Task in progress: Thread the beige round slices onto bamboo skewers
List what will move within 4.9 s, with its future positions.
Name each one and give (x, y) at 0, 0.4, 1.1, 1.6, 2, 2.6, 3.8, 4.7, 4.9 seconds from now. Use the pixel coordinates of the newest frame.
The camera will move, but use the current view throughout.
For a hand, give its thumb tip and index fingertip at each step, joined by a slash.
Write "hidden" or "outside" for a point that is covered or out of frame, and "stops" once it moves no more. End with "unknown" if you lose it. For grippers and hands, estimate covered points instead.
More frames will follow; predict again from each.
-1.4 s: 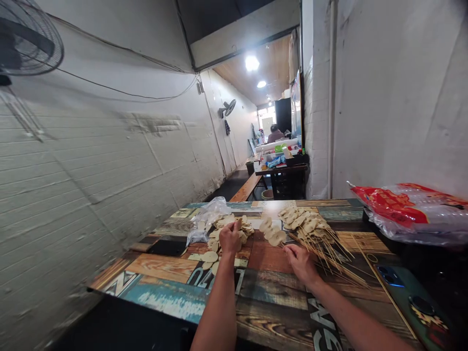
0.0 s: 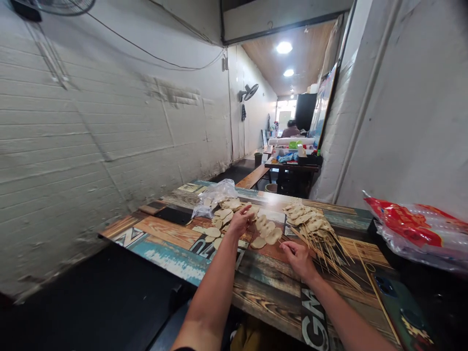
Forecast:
bamboo skewer loaded with beige slices: (266, 231) (268, 232) (268, 233) (268, 233) (267, 232) (269, 231) (268, 230) (277, 224) (277, 225)
beige oval slice: (252, 212) (250, 207) (253, 209) (254, 209) (255, 210) (258, 210) (261, 213) (270, 206) (269, 209)
left hand: (255, 211)/(251, 205) (253, 207)/(249, 206) (254, 209)/(251, 207) (253, 206)/(250, 207) (255, 208)/(252, 208) (259, 209)/(256, 208) (264, 212)/(262, 211) (276, 216)/(279, 217) (274, 218)/(276, 218)

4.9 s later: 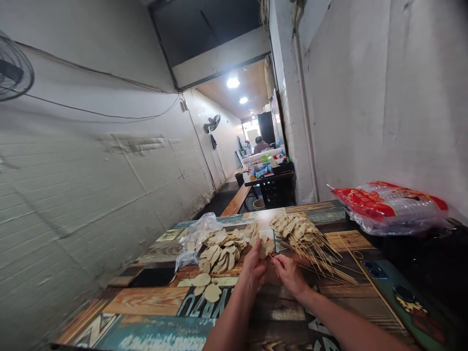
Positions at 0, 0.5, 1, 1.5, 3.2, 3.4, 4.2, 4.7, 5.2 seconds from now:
bamboo skewer loaded with beige slices: (264, 245) (261, 250) (262, 253) (259, 252) (283, 227) (283, 227) hidden hidden hidden
thin bamboo skewer: hidden hidden hidden hidden hidden (282, 243) (261, 256) stops
beige oval slice: (252, 231) (251, 234) (255, 247) (247, 246) hidden hidden hidden hidden hidden
left hand: (261, 238)/(262, 238) (253, 233)/(256, 235) (256, 236)/(259, 240) (244, 233)/(250, 235) (253, 240)/(247, 240) (252, 240)/(247, 239) (247, 238)/(242, 238) (250, 235)/(245, 237) (253, 236)/(249, 237)
right hand: (272, 258)/(272, 269) (272, 261)/(269, 270) (273, 264)/(270, 273) (273, 263)/(270, 272) (295, 254)/(293, 260) (291, 251)/(289, 254) (272, 266)/(265, 271) stops

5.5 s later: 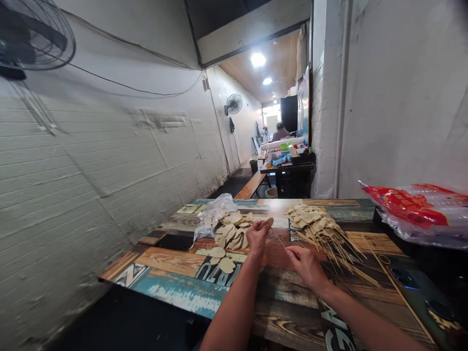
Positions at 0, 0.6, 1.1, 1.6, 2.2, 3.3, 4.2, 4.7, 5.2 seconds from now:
thin bamboo skewer: (280, 242) (279, 242) (280, 241) (280, 242) (280, 241) (281, 242) (290, 241) (286, 239) (286, 240)
beige round slice: (268, 223) (265, 221) (267, 222) (271, 222) (269, 222) (272, 225) (286, 233) (284, 236) (284, 238)
left hand: (271, 223)/(267, 222) (264, 220)/(261, 222) (268, 222)/(265, 224) (270, 222)/(267, 224) (268, 220)/(266, 223) (270, 219)/(269, 222) (281, 222)/(283, 226) (225, 268)/(226, 260) (225, 276)/(224, 265)
right hand: (288, 250)/(281, 255) (289, 251)/(283, 256) (288, 250)/(284, 256) (286, 249)/(284, 259) (286, 249)/(284, 258) (285, 248)/(284, 258) (289, 240)/(289, 247) (290, 245)/(288, 251) (291, 245)/(288, 252)

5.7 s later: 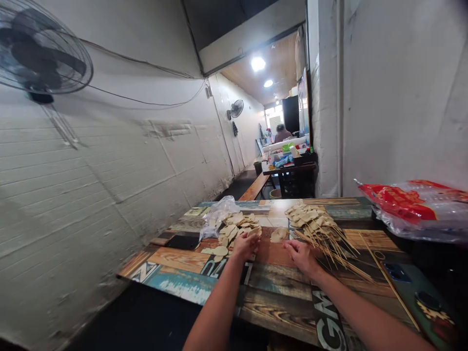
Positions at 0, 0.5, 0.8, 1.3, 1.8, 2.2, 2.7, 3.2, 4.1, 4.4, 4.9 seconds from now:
thin bamboo skewer: (279, 238) (270, 245) (270, 246) (270, 245) (269, 244) (269, 244) (269, 244) (270, 244) (270, 244) (271, 243) (276, 236)
beige round slice: (279, 236) (273, 248) (273, 248) (273, 248) (272, 246) (270, 246) (270, 246) (271, 246) (270, 244) (272, 243) (276, 237)
beige round slice: (254, 233) (247, 226) (249, 225) (250, 224) (251, 224) (250, 222) (251, 222) (253, 223) (256, 227) (261, 229) (270, 228)
left hand: (259, 232)/(255, 232) (246, 221)/(247, 224) (250, 222)/(250, 224) (252, 224)/(252, 224) (254, 223)/(253, 222) (251, 221)/(249, 223) (253, 221)/(251, 223) (254, 222)/(252, 223) (256, 222)/(257, 224) (261, 224)/(262, 226) (236, 224)/(236, 225)
right hand: (285, 244)/(283, 250) (281, 255)/(280, 264) (281, 255)/(278, 261) (281, 255)/(279, 263) (280, 254)/(277, 260) (279, 253)/(277, 262) (278, 252)/(277, 261) (280, 252)/(277, 260) (278, 251)/(276, 259) (278, 251)/(277, 258) (283, 243)/(282, 251)

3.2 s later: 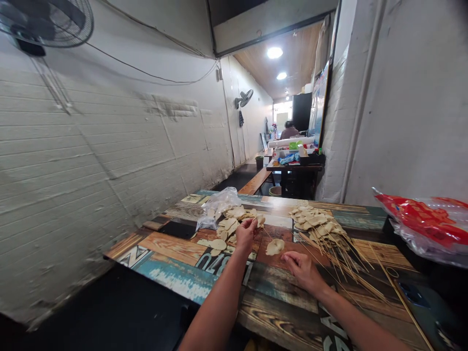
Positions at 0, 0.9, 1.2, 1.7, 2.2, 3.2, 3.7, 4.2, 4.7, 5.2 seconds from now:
thin bamboo skewer: (274, 245) (274, 245) (276, 244) (282, 237) (280, 237) (276, 239) stops
beige round slice: (275, 248) (274, 245) (277, 244) (282, 238) (281, 238) (278, 242) (278, 246) stops
beige round slice: (259, 220) (262, 225) (268, 228) (278, 228) (276, 229) (272, 231) (272, 235) stops
beige round slice: (218, 245) (218, 245) (218, 245) (218, 244) (219, 244) (250, 222) (256, 218) stops
left hand: (259, 219)/(256, 220) (261, 219)/(261, 221) (266, 222)/(266, 224) (239, 219)/(238, 220) (223, 246)/(218, 241) (254, 219)/(251, 220) (258, 218)/(254, 216) stops
right hand: (285, 256)/(280, 262) (284, 254)/(280, 262) (284, 254)/(280, 261) (289, 246)/(286, 254) (289, 247)/(284, 254) (289, 252)/(284, 258) (287, 254)/(282, 262) stops

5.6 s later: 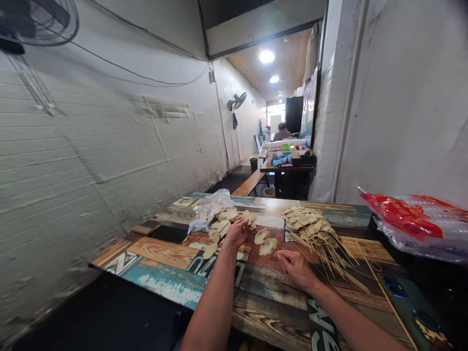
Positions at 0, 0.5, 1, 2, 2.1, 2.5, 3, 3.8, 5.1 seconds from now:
thin bamboo skewer: (265, 243) (265, 242) (266, 242) (269, 241) (269, 240) (271, 234) (269, 234) (267, 236) (266, 240)
beige round slice: (268, 247) (268, 246) (269, 245) (270, 243) (271, 243) (274, 238) (272, 239) (271, 241) (270, 246)
beige round slice: (262, 236) (262, 235) (263, 236) (265, 233) (266, 233) (270, 229) (268, 230) (266, 232) (265, 237)
beige round slice: (250, 223) (251, 223) (253, 221) (260, 223) (261, 224) (265, 222) (264, 223) (260, 225) (260, 230)
beige oval slice: (210, 251) (210, 251) (210, 251) (210, 251) (210, 251) (210, 251) (211, 250) (246, 217) (249, 216)
left hand: (251, 219)/(247, 219) (253, 219)/(249, 220) (255, 219)/(252, 220) (260, 219)/(260, 221) (262, 220)/(262, 222) (246, 217)/(245, 217) (216, 251)/(210, 246) (254, 217)/(249, 217) (252, 215)/(249, 215)
right hand: (276, 254)/(273, 264) (276, 253)/(274, 263) (277, 253)/(274, 261) (277, 251)/(275, 261) (277, 251)/(276, 261) (280, 248)/(277, 255) (280, 248)/(276, 254) (280, 249)/(276, 256) (280, 254)/(275, 260)

